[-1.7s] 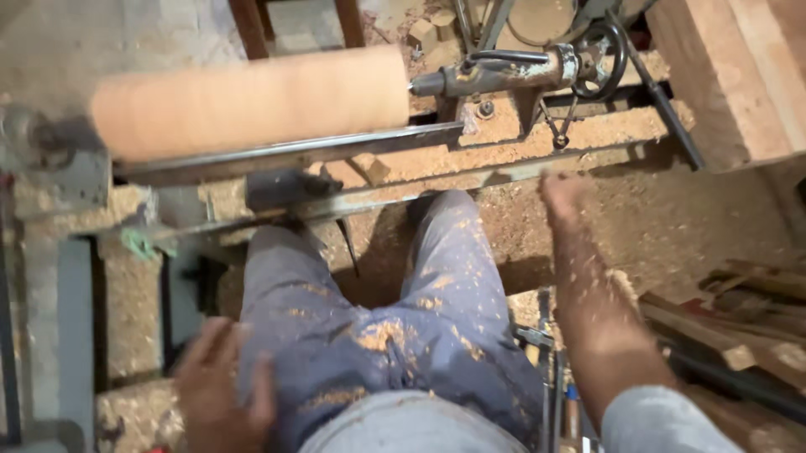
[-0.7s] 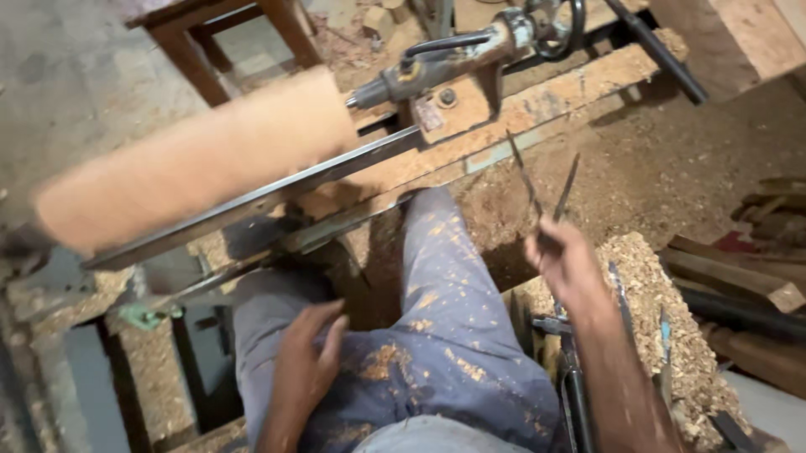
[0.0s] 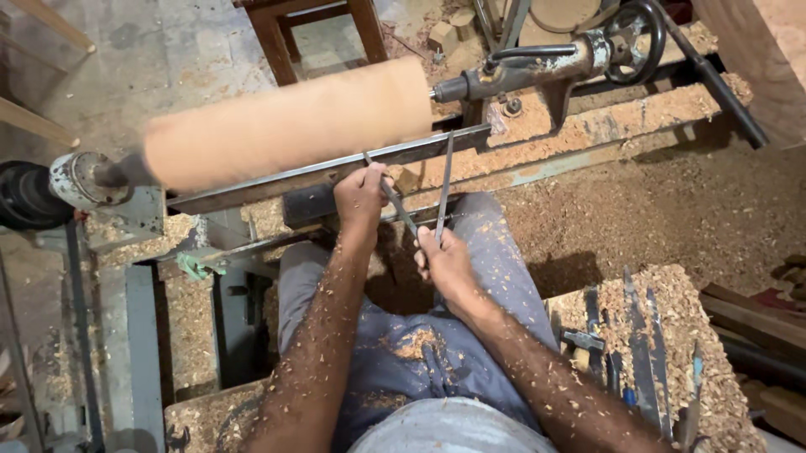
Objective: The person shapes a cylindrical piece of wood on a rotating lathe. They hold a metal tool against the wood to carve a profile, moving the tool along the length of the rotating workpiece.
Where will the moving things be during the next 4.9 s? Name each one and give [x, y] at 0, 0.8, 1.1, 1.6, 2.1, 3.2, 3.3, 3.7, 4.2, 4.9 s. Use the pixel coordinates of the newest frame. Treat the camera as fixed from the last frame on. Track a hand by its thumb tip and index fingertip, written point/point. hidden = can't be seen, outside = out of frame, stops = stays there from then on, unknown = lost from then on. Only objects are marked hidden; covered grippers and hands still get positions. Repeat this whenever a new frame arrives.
metal dividers: [422, 201] [408, 200] [406, 198] [405, 195] [405, 195] [402, 196] [402, 195] [401, 194] [403, 194] [441, 191]
left hand: [379, 164]/[388, 182] [363, 163]/[373, 166] [361, 163]/[370, 165] [359, 163]/[370, 164] [361, 164]/[372, 165] [359, 164]/[372, 165] [358, 164]/[370, 164] [356, 160]/[366, 161] [358, 158]/[368, 162] [368, 168]/[378, 180]
right hand: [421, 231]/[419, 245] [404, 227]/[402, 243] [405, 225]/[403, 242] [401, 226]/[401, 243] [402, 228]/[402, 243] [396, 229]/[395, 243] [395, 228]/[395, 243] [395, 222]/[393, 241] [395, 224]/[395, 242] [448, 227]/[445, 240]

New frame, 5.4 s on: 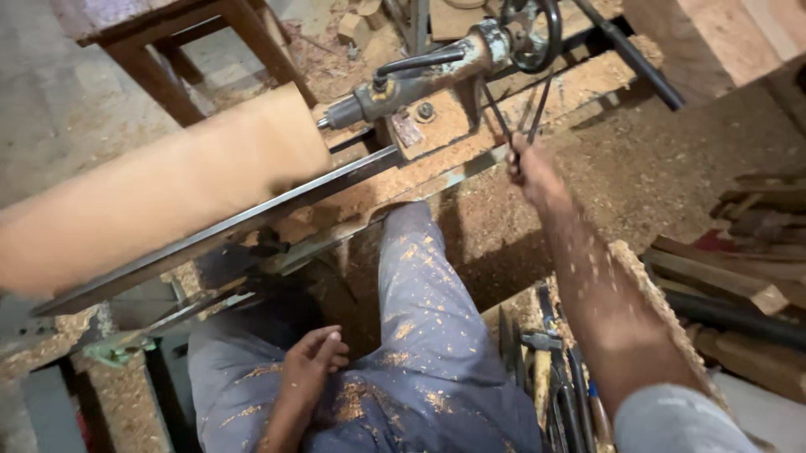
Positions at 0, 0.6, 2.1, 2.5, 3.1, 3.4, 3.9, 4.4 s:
long flat steel turning chisel: [509, 342] [509, 342] [509, 342] [499, 331] [504, 343] [507, 352] [350, 350] [325, 337]
left hand: [334, 337]/[339, 330] [341, 336]/[340, 330] [337, 351]/[338, 343] [328, 355]/[327, 349] [343, 359]/[338, 350] [357, 380]/[361, 359] [384, 346]/[405, 326] [333, 333]/[364, 333]
right hand: [516, 137]/[509, 149] [481, 142]/[488, 130] [526, 308]/[521, 300] [492, 343]/[504, 343] [509, 339]/[520, 337] [504, 319]/[515, 322] [250, 239]/[265, 262] [245, 233]/[257, 260]

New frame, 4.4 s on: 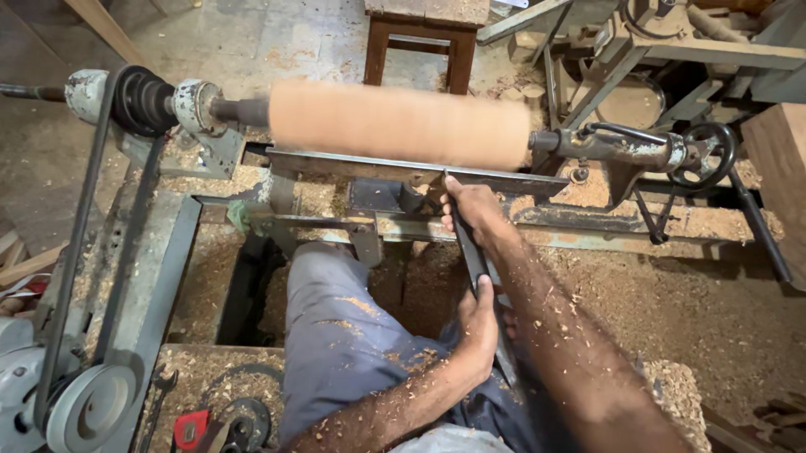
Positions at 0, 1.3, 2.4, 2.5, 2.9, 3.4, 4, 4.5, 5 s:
long flat steel turning chisel: [480, 277] [475, 273] [554, 314] [570, 337] [563, 340] [532, 322] [507, 291] [477, 289] [464, 293]
left hand: [484, 278]/[501, 292] [479, 271]/[493, 290] [348, 325]/[345, 308] [291, 336]/[285, 322] [277, 332]/[270, 327] [282, 264]/[274, 264] [437, 299]/[445, 294] [476, 290]/[492, 305] [461, 289]/[480, 304]
right hand: [448, 177]/[444, 200] [449, 166]/[436, 183] [496, 240]/[490, 264] [516, 254]/[506, 277] [532, 268]/[520, 295] [496, 273]/[493, 299] [468, 177]/[453, 209] [457, 180]/[444, 205] [450, 177]/[435, 191]

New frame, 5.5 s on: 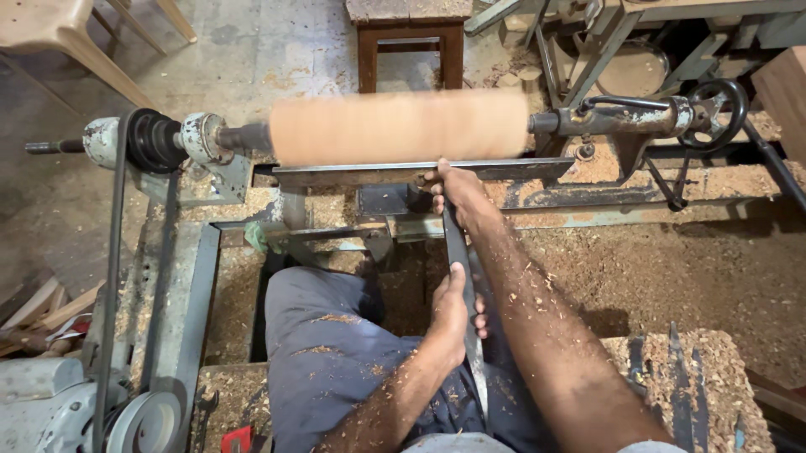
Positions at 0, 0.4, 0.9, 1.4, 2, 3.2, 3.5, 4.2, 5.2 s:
long flat steel turning chisel: [462, 279] [461, 277] [468, 275] [473, 265] [465, 274] [484, 259] [482, 260] [480, 257] [472, 267]
left hand: [456, 265]/[477, 281] [455, 263]/[475, 280] [465, 263]/[483, 282] [470, 264]/[492, 282] [463, 262]/[482, 281] [483, 260]/[500, 261] [480, 258]/[501, 270] [478, 258]/[497, 263] [470, 254]/[491, 273]

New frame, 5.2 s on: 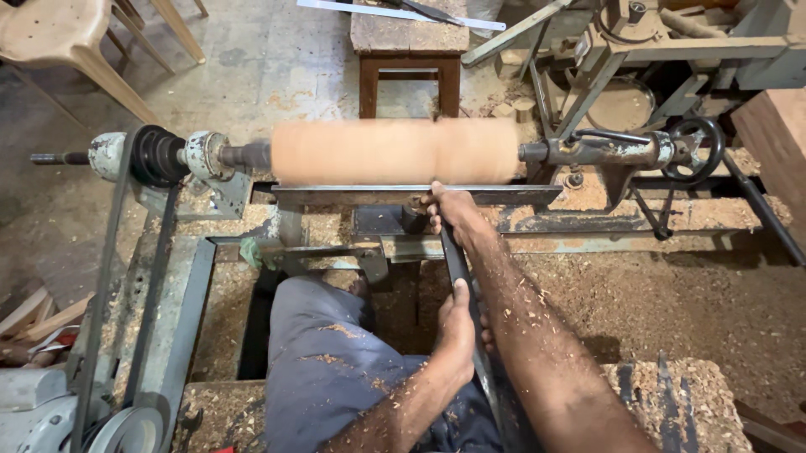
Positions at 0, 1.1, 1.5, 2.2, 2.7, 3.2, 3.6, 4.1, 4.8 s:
long flat steel turning chisel: [462, 292] [457, 298] [463, 292] [461, 296] [463, 295] [476, 279] [474, 278] [454, 293] [454, 295]
left hand: [460, 279]/[480, 298] [455, 284]/[472, 305] [462, 282]/[483, 302] [459, 283]/[476, 304] [459, 279]/[480, 300] [473, 278]/[493, 282] [473, 276]/[493, 282] [451, 279]/[467, 301] [452, 281]/[467, 305]

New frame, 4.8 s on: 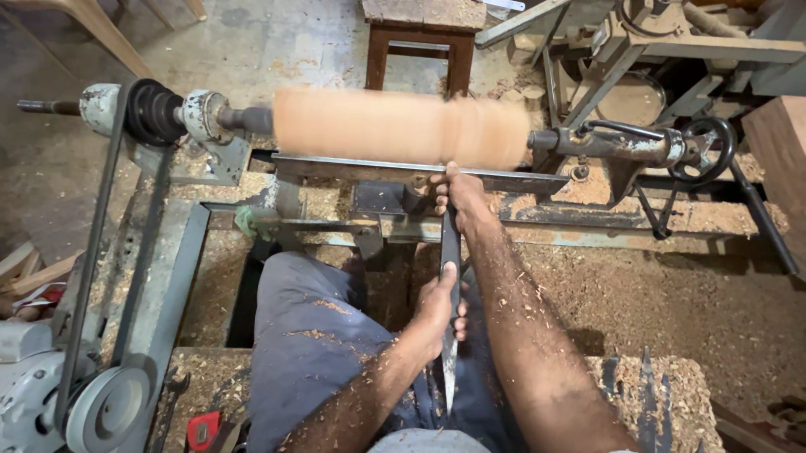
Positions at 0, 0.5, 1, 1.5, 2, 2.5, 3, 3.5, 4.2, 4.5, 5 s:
long flat steel turning chisel: [450, 279] [466, 273] [457, 286] [448, 282] [459, 278] [474, 263] [467, 264] [429, 283] [472, 263] [473, 262] [449, 283]
left hand: [449, 265]/[463, 290] [464, 265]/[482, 288] [455, 259]/[472, 284] [448, 264]/[462, 290] [458, 260]/[473, 286] [474, 260]/[495, 270] [469, 259]/[489, 278] [434, 258]/[447, 285] [475, 259]/[495, 271] [475, 259]/[496, 269] [448, 259]/[462, 285]

